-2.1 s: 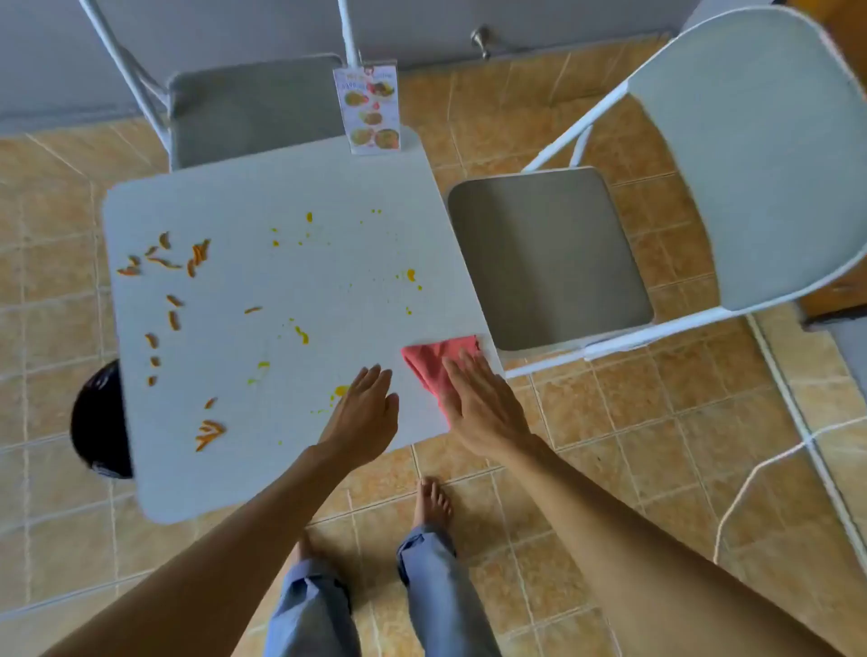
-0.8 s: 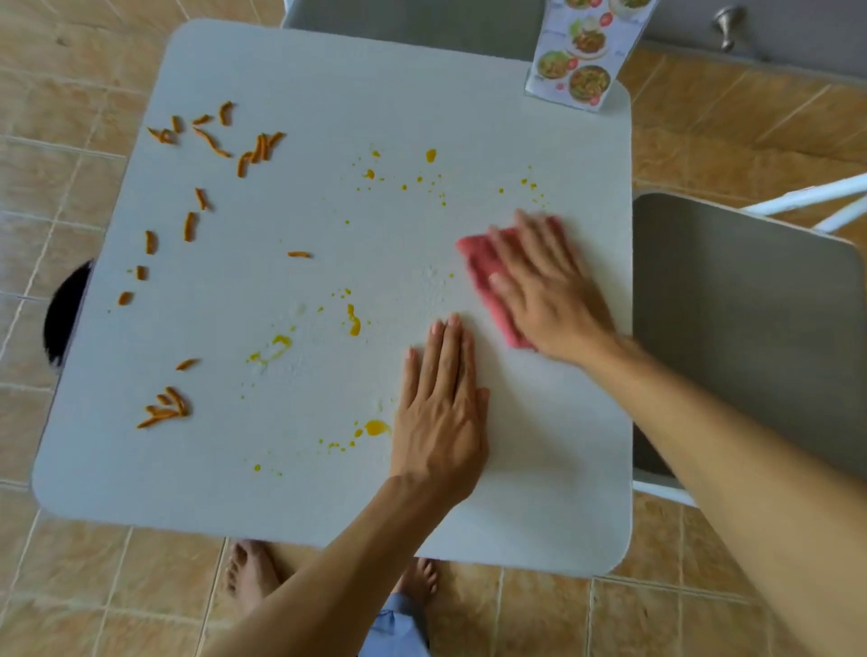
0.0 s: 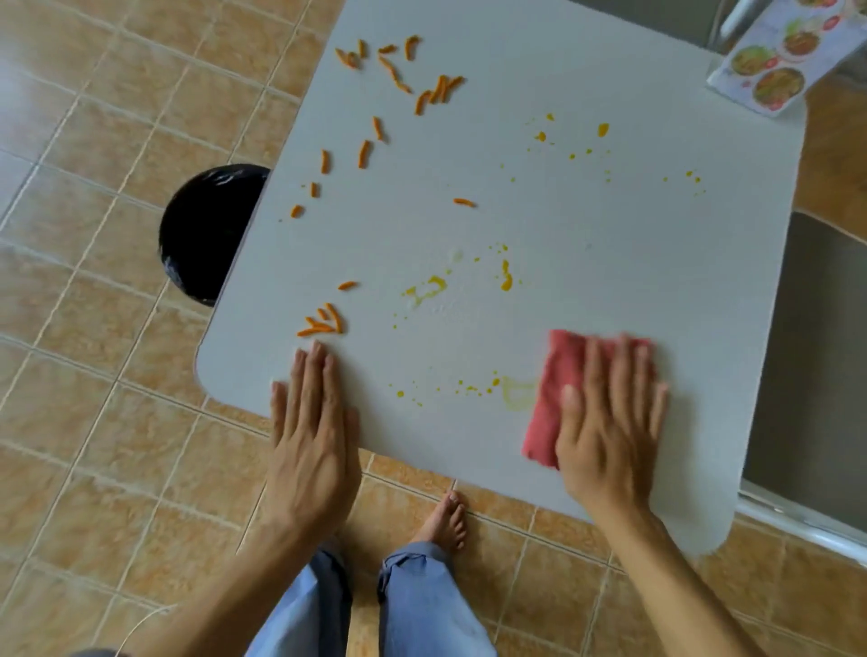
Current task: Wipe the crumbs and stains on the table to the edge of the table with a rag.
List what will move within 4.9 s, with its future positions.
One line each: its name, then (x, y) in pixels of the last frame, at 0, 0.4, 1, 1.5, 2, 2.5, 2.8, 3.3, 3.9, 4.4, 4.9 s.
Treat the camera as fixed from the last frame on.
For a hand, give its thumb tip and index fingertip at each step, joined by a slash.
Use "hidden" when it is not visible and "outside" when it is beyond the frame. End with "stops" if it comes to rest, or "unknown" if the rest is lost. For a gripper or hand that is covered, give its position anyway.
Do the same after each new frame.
pink rag: (576, 386) (426, 397) (392, 334) (454, 267) (464, 280) (544, 255) (454, 171) (492, 230) (715, 238) (622, 169) (549, 119)
left hand: (340, 409)/(319, 361) (342, 412)/(320, 361) (323, 428)/(318, 363) (305, 436)/(314, 365) (402, 348)/(405, 290) (435, 256)/(407, 212) (445, 261)/(420, 201) (434, 257)/(404, 214) (517, 177)/(482, 137) stops
right hand: (574, 391)/(600, 346) (425, 408)/(428, 355) (382, 330)/(419, 291) (449, 268)/(485, 241) (461, 278)/(483, 239) (539, 253)/(577, 233) (438, 169)/(475, 133) (483, 231)/(498, 188) (726, 231)/(758, 230) (616, 167)/(654, 139) (550, 117)/(550, 81)

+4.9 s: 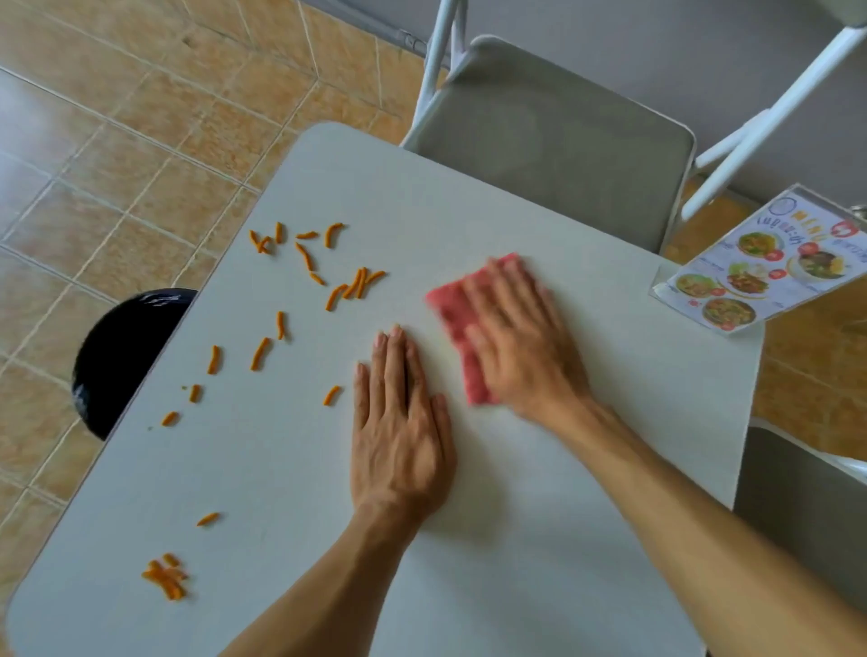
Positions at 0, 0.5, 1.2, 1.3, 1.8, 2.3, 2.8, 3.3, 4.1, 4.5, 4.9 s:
pink rag: (477, 318) (510, 220) (470, 226) (425, 252) (455, 293) (536, 262) (617, 363) (643, 372) (520, 405) (381, 357) (492, 448)
left hand: (428, 394)/(399, 343) (428, 396)/(396, 344) (429, 398)/(400, 345) (427, 396)/(399, 344) (427, 394)/(396, 345) (428, 395)/(396, 343) (432, 398)/(399, 344) (431, 393)/(398, 340) (317, 502)/(302, 442) stops
right hand: (475, 322)/(482, 277) (508, 216)/(539, 199) (469, 229)/(495, 199) (419, 251)/(439, 214) (463, 309)/(448, 262) (533, 262)/(548, 223) (618, 375)/(618, 326) (629, 373)/(661, 340) (499, 412)/(537, 388) (372, 389)/(397, 329) (458, 460)/(496, 423)

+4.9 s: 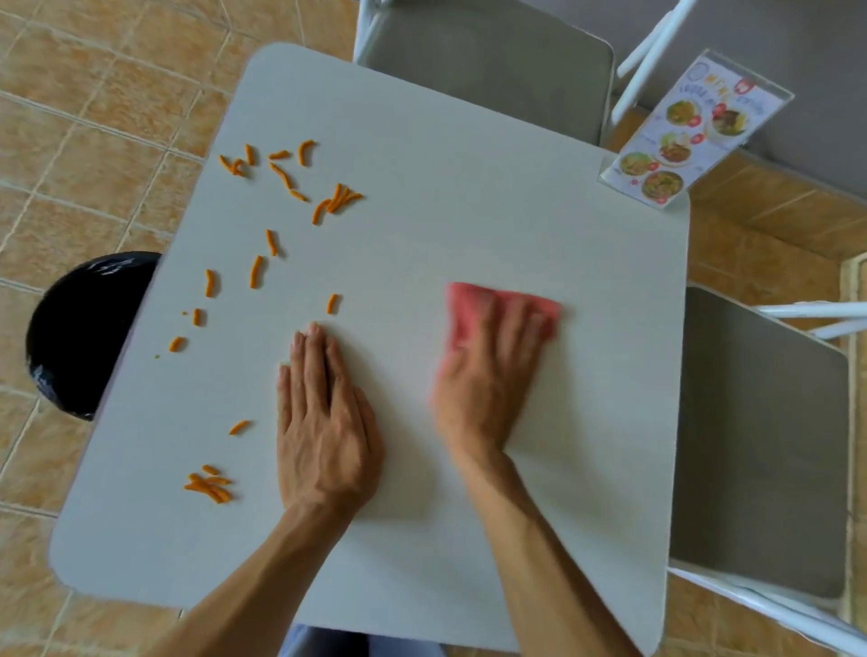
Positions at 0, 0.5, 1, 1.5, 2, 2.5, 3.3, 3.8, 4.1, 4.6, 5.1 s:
pink rag: (490, 325) (639, 423) (408, 369) (608, 516) (421, 514) (584, 615) (175, 594) (171, 349) (100, 505) (128, 404) (297, 301)
orange snack crumbs: (266, 257) (266, 257) (266, 257) (266, 257) (266, 257) (266, 257) (266, 257) (268, 236) (272, 246) stops
left hand: (346, 393)/(316, 343) (353, 395)/(322, 343) (330, 432)/(315, 368) (315, 520)/(293, 465) (318, 522)/(295, 462) (317, 521)/(298, 463) (115, 492)/(100, 432) (114, 494)/(108, 433) (111, 501)/(111, 436) (103, 500)/(100, 429) (164, 344)/(128, 297)
right hand: (463, 340)/(490, 305) (621, 425)/(652, 401) (373, 384)/(383, 332) (587, 515)/(610, 471) (384, 499)/(395, 449) (558, 592)/(601, 572) (220, 596)/(258, 535) (221, 347)/(250, 304) (173, 497)/(210, 442) (189, 411)/(221, 362) (316, 310)/(367, 297)

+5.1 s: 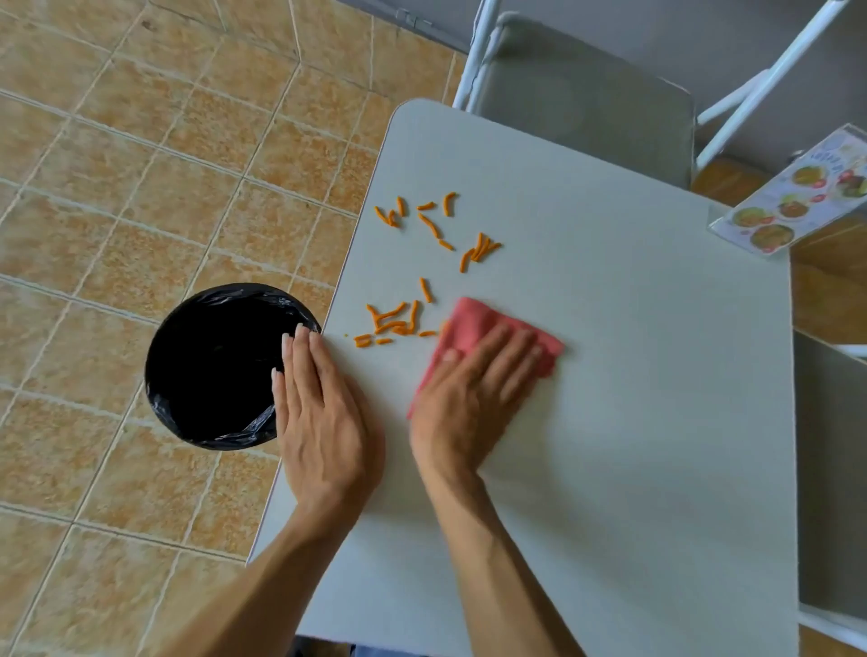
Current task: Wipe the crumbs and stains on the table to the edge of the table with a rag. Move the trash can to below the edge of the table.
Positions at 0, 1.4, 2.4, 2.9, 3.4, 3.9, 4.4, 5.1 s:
pink rag: (481, 352) (402, 210) (444, 236) (516, 293) (535, 384) (478, 387) stops
black trash can: (230, 366) (230, 366) (230, 366) (230, 366) (230, 366) (230, 366) (230, 366) (195, 335)
orange snack crumbs: (420, 291) (395, 301) (397, 331) stops
left hand: (337, 387)/(303, 342) (344, 381)/(304, 345) (341, 382)/(304, 347) (344, 379)/(306, 342) (344, 386)/(308, 346) (156, 387)/(148, 351) (140, 382)/(122, 336) (99, 373)/(84, 288)
right hand: (465, 353)/(508, 340) (395, 229)/(381, 195) (444, 251)/(435, 207) (515, 313)/(519, 269) (522, 406)/(553, 370) (174, 359)/(204, 294) (285, 361)/(314, 329) (273, 380)/(292, 315)

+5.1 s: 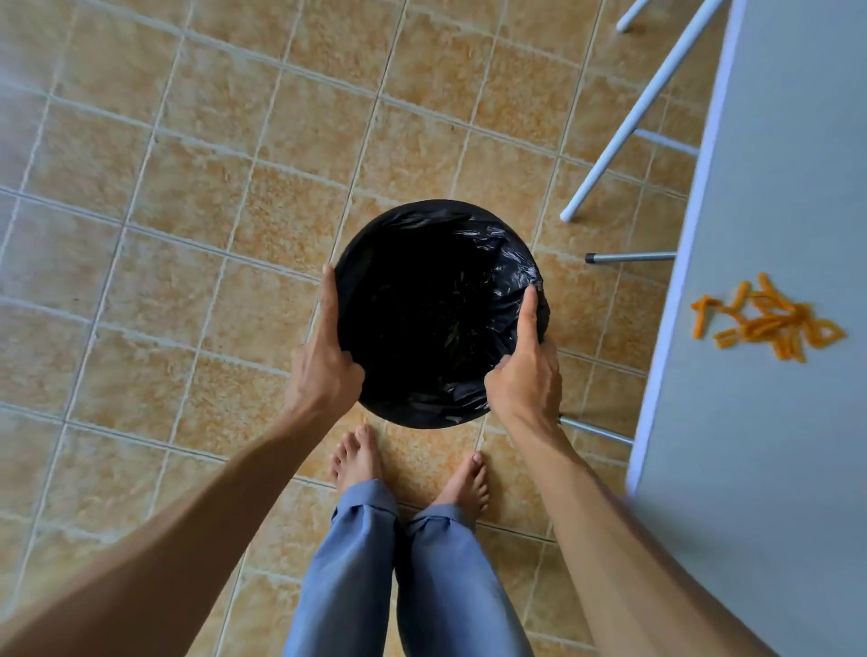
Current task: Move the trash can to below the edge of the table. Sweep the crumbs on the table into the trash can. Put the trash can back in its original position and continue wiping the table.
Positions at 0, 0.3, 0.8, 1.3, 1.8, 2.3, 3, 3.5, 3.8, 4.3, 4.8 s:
pink rag: outside outside outside (778, 314) (677, 313) (796, 320) (756, 378) (756, 378) (756, 378) (756, 378) (787, 285)
black trash can: (439, 313) (471, 325) (564, 334) (587, 341) (581, 337) (547, 340) (401, 310) (422, 299) (428, 303) stops
orange snack crumbs: (768, 322) (768, 322) (768, 322) (649, 309) (409, 297) stops
left hand: (344, 358)/(322, 262) (368, 371)/(350, 254) (470, 373)/(476, 252) (499, 384)/(501, 267) (479, 380)/(475, 267) (432, 380)/(420, 266) (287, 361)/(267, 260) (334, 332)/(326, 250) (341, 333)/(334, 258) (464, 340)/(466, 299) (732, 309)/(736, 237)
right hand: (509, 358)/(537, 284) (571, 369)/(612, 274) outside (780, 299)/(823, 263) (701, 297)/(719, 250) (795, 309)/(850, 273) (513, 336)/(512, 246) (501, 338)/(509, 265) (499, 343)/(507, 273) (591, 332)/(622, 279) (744, 308)/(742, 256)

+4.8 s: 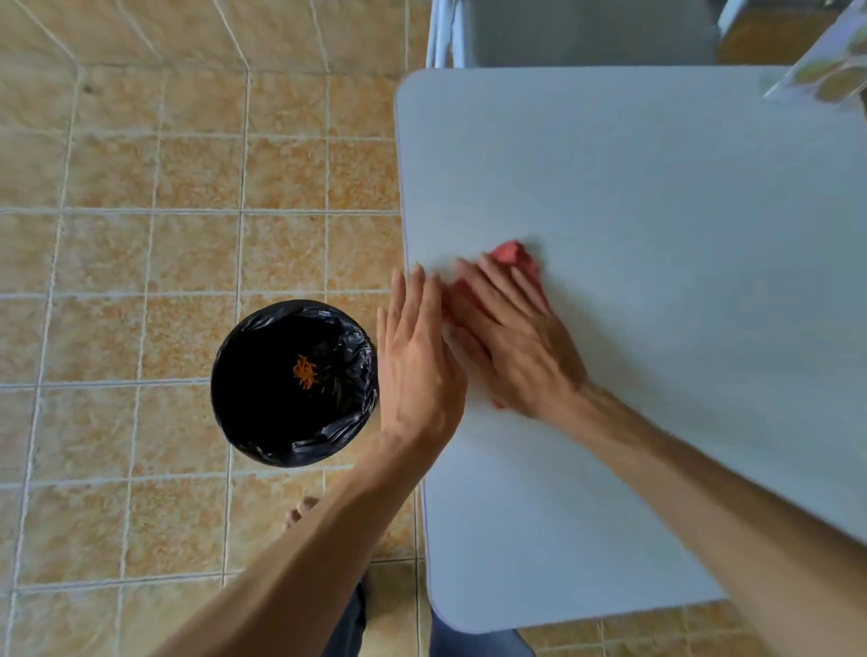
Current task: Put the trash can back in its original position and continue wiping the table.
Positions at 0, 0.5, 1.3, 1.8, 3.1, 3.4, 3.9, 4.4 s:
pink rag: (499, 291) (505, 248) (416, 168) (516, 188) (508, 275) (456, 387) (465, 410) (488, 441)
left hand: (428, 330)/(426, 276) (474, 321)/(444, 276) (474, 315)/(443, 273) (473, 316)/(441, 273) (446, 504)/(420, 440) (448, 505)/(420, 443) (452, 494)/(421, 442) (447, 507)/(415, 454)
right hand: (457, 322)/(449, 284) (508, 262)/(484, 226) (415, 178)/(385, 145) (515, 189)/(502, 154) (504, 275)/(504, 233) (462, 403)/(435, 359) (452, 430)/(438, 384) (485, 467)/(472, 420)

